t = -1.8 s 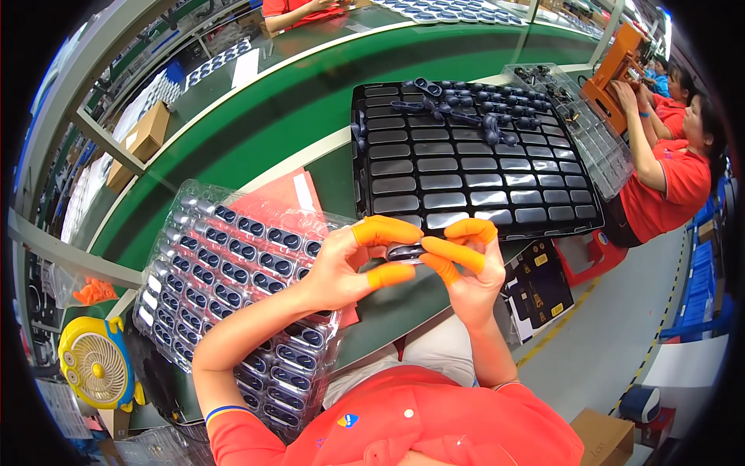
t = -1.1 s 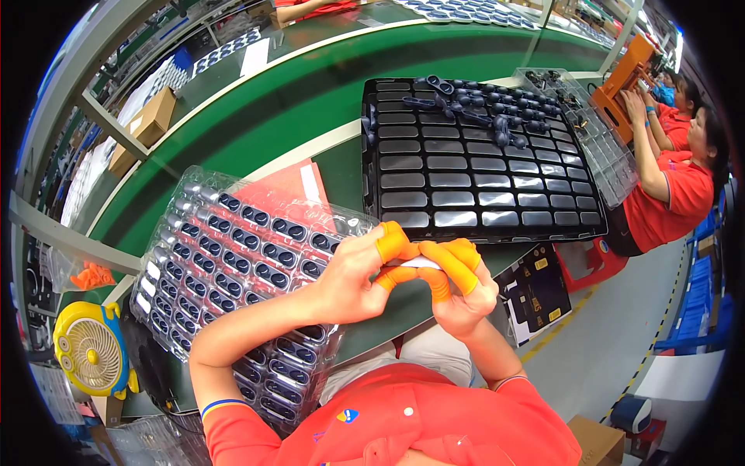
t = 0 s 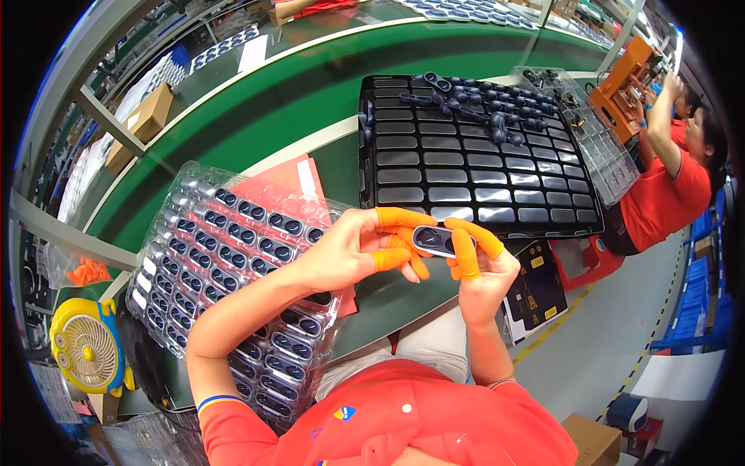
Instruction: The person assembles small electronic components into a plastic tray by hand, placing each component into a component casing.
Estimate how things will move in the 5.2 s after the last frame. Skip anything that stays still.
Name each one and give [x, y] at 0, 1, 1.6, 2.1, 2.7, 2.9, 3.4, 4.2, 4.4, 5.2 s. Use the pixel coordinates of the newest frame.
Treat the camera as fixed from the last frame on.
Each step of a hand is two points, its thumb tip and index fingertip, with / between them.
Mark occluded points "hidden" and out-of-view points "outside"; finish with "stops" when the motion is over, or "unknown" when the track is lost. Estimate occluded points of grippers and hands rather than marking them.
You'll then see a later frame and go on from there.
white oval casing with dark insert: [435, 241] [444, 252] [451, 254] [426, 268] [442, 264] [428, 274] [421, 268] [197, 204] hidden hidden
left hand: [415, 256]/[433, 228] [418, 260]/[433, 240] [422, 275]/[440, 235] [413, 260]/[426, 247] [411, 255]/[414, 231] [407, 269]/[420, 248] [412, 261]/[421, 232] [188, 205]/[199, 186] [200, 194]/[204, 183] [195, 182]/[187, 173]
right hand: [452, 238]/[452, 222] [463, 271]/[452, 229] [485, 264]/[462, 229] [441, 289]/[435, 241] [472, 232]/[421, 246] [443, 237]/[411, 264] [443, 233]/[417, 244] [468, 204]/[470, 185] [471, 182]/[472, 165] [490, 150]/[492, 139]

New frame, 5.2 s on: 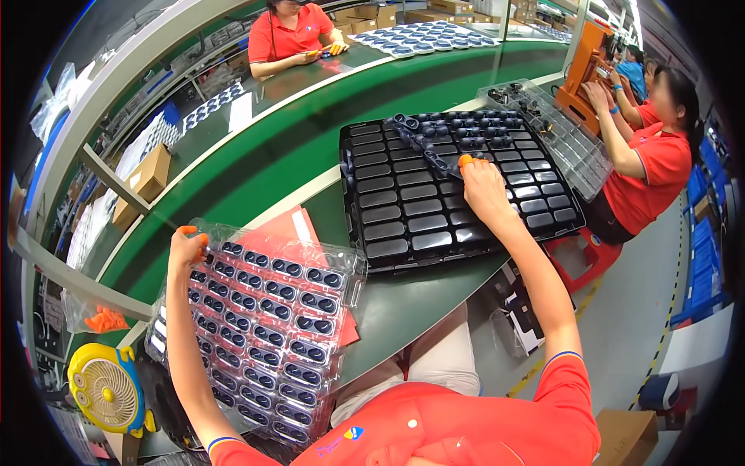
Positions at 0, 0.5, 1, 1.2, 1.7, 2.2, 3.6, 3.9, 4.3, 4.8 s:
white oval casing: hidden [333, 230] [377, 245] [380, 248] [377, 256] [382, 244] [398, 267] [402, 268] [403, 270] [409, 282]
dark blue plastic insert: hidden hidden [469, 181] [465, 194] [465, 191] [413, 244] [396, 263] [400, 265] [402, 267] [407, 279]
left hand: [203, 237]/[194, 229] [324, 239]/[331, 198] [365, 251]/[374, 204] [372, 251]/[379, 218] [378, 268]/[392, 237] [387, 258]/[394, 225] [390, 281]/[394, 247] [392, 285]/[395, 251] [392, 287]/[396, 254] [392, 291]/[399, 262]
right hand: [464, 175]/[464, 164] [459, 184]/[461, 173] [467, 188]/[473, 177] [465, 197]/[466, 186] [473, 206]/[466, 190] [408, 232]/[398, 227] [411, 267]/[408, 249] [411, 265]/[413, 248] [410, 266]/[415, 253] [413, 277]/[423, 267]

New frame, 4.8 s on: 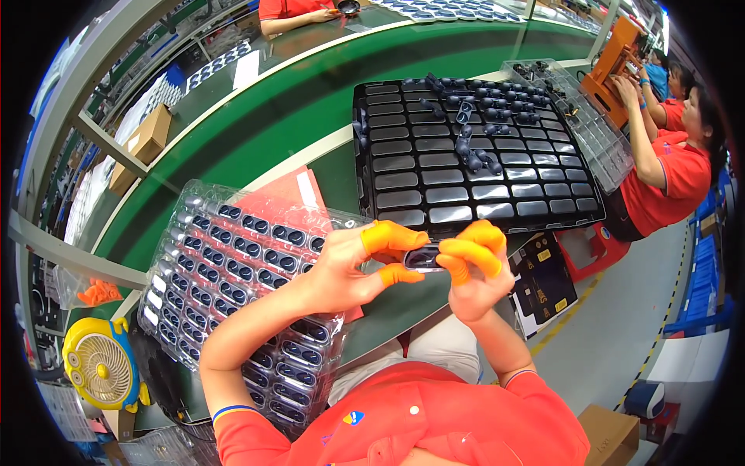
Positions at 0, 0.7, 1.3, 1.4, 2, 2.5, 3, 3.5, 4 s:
white oval casing: [426, 261] [427, 263] [425, 263] [420, 261] [423, 252] [426, 246] [433, 274] [438, 286] [461, 281]
dark blue plastic insert: [425, 257] [426, 259] [423, 259] [418, 257] [423, 250] [426, 244] [432, 272] [438, 284] [461, 280]
left hand: [407, 269]/[417, 238] [410, 280]/[423, 242] [415, 280]/[423, 243] [419, 279]/[425, 243] [406, 260]/[418, 236] [415, 252]/[420, 233] [423, 276]/[424, 270] [427, 283]/[434, 271] [434, 310]/[450, 267]
right hand: [431, 256]/[444, 246] [434, 260]/[448, 249] [430, 263]/[441, 247] [430, 262]/[442, 248] [421, 262]/[436, 233] [433, 249]/[436, 235] [437, 257]/[427, 249] [424, 277]/[434, 259] [479, 268]/[461, 244]

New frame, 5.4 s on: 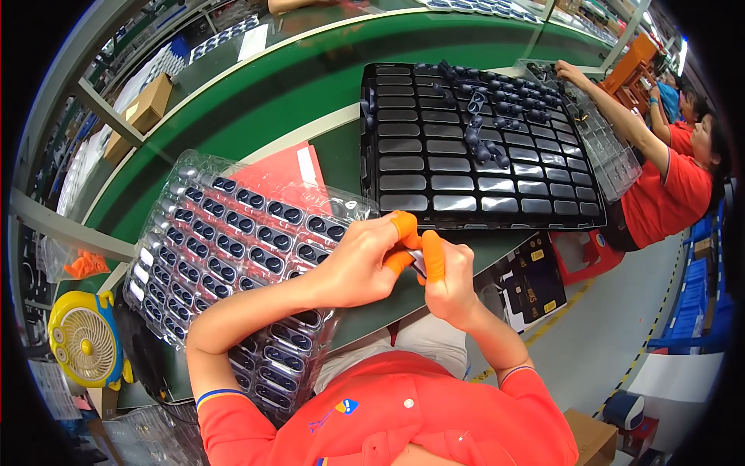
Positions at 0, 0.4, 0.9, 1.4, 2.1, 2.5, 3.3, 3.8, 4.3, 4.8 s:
white oval casing: [419, 263] [443, 256] [429, 220] [194, 173] [199, 174] stops
dark blue plastic insert: [419, 267] [443, 256] [429, 220] [194, 173] [199, 174] stops
white oval casing: hidden hidden hidden hidden hidden [189, 133] [406, 199] [410, 208] [437, 223] [446, 211]
dark blue plastic insert: hidden hidden hidden hidden hidden [475, 152] [475, 141] [452, 178] [484, 170] [518, 158]
dark blue plastic insert: hidden hidden hidden hidden hidden hidden hidden hidden [469, 153] [465, 178]
left hand: [408, 257]/[417, 241] [420, 270]/[432, 235] [413, 236]/[421, 188] [195, 179]/[203, 159] [186, 179]/[186, 166] [189, 132]/[192, 122] [392, 200]/[413, 170] [398, 210]/[414, 188] [434, 219]/[445, 192] [443, 209]/[460, 176]
right hand: [421, 245]/[415, 254] [462, 211]/[425, 237] [451, 219]/[442, 195] [494, 160]/[498, 136] [486, 164]/[490, 146] [475, 165]/[480, 149] [481, 152]/[485, 128] [476, 193]/[472, 175] [484, 182]/[488, 166] [502, 169]/[508, 156]

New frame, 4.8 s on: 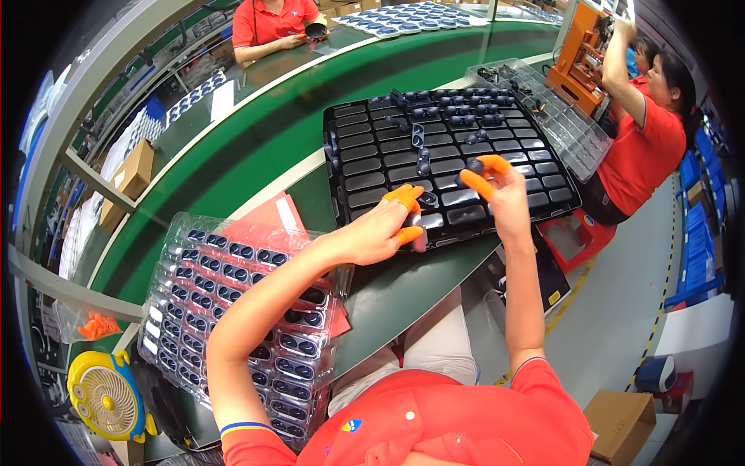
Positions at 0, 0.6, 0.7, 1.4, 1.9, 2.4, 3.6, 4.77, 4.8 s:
white oval casing: [417, 233] [395, 247] [394, 249] [396, 257] [395, 253] [392, 252] [390, 263] [407, 254] [408, 253]
dark blue plastic insert: [474, 168] [419, 216] [415, 217] [409, 245] [395, 248] [391, 248] [390, 261] [407, 253] [408, 252]
dark blue plastic insert: [427, 199] [399, 192] stops
left hand: [414, 232]/[423, 198] [382, 255]/[390, 231] [381, 257]/[391, 231] [384, 259]/[394, 230] [386, 259]/[392, 227] [384, 264]/[388, 229] [376, 263]/[379, 248] [385, 254]/[396, 244] [386, 255]/[397, 245]
right hand: [461, 182]/[464, 168] [425, 229]/[427, 208] [421, 234]/[423, 211] [409, 241]/[401, 221] [401, 240]/[400, 226] [399, 249]/[396, 232] [388, 259]/[391, 246] [423, 235]/[408, 239] [429, 233]/[409, 238]

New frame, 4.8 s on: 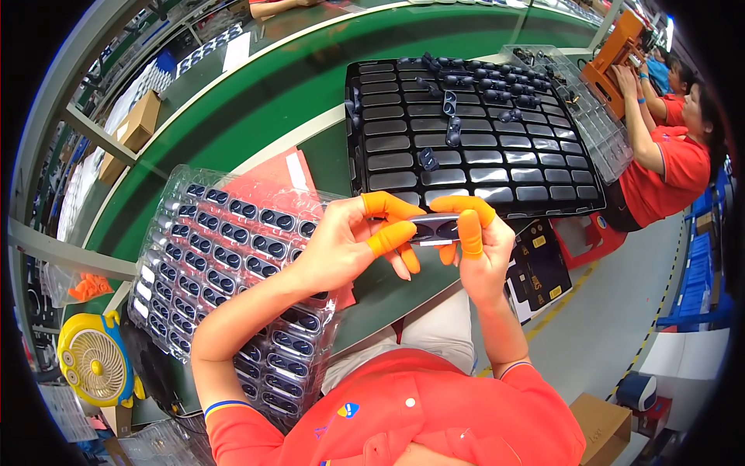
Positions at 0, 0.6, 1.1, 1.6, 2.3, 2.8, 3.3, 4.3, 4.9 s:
white oval casing: [434, 230] [442, 236] [441, 238] [449, 252] [437, 264] [438, 262] [432, 274] [455, 265] [455, 262]
dark blue plastic insert: [434, 228] [442, 235] [441, 237] [449, 250] [437, 263] [438, 260] [432, 271] [455, 263] [455, 260]
left hand: [410, 229]/[421, 218] [411, 233]/[428, 226] [410, 236]/[428, 226] [419, 257]/[435, 235] [429, 263]/[434, 262] [430, 266]/[435, 260] [427, 272]/[422, 270] [434, 287]/[447, 257] [429, 276]/[443, 239]
right hand: [462, 211]/[436, 211] [496, 220]/[436, 216] [501, 220]/[435, 217] [500, 236]/[442, 224] [460, 242]/[432, 233] [469, 233]/[427, 234] [421, 259]/[430, 244] [452, 257]/[449, 235] [455, 251]/[455, 238]

